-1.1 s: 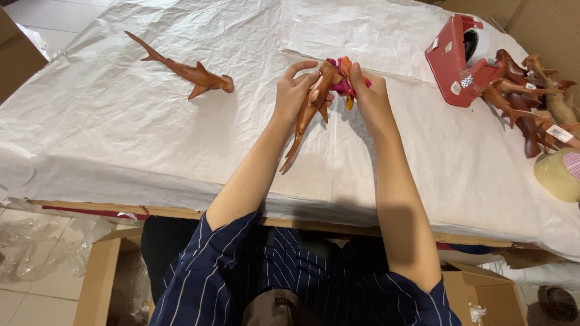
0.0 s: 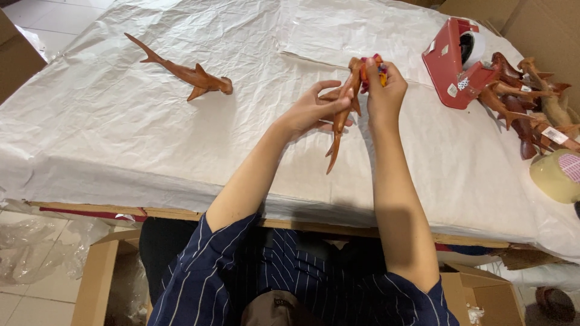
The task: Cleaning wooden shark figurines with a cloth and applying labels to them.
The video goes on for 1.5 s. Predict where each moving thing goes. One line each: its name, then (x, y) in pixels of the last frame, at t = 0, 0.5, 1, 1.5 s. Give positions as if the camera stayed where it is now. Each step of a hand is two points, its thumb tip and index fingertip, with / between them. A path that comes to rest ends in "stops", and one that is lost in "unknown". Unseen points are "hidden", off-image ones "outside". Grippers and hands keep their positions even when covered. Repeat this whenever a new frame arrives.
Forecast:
wooden hammerhead shark figurine: (344, 104) (338, 92) (342, 104) (326, 75)
left hand: (348, 101)/(340, 84) (344, 96)/(334, 69) (350, 108)/(343, 78) (317, 71)/(314, 57)
right hand: (371, 58)/(367, 67) (380, 53)/(365, 66) (386, 60)/(381, 78) (401, 56)/(375, 67)

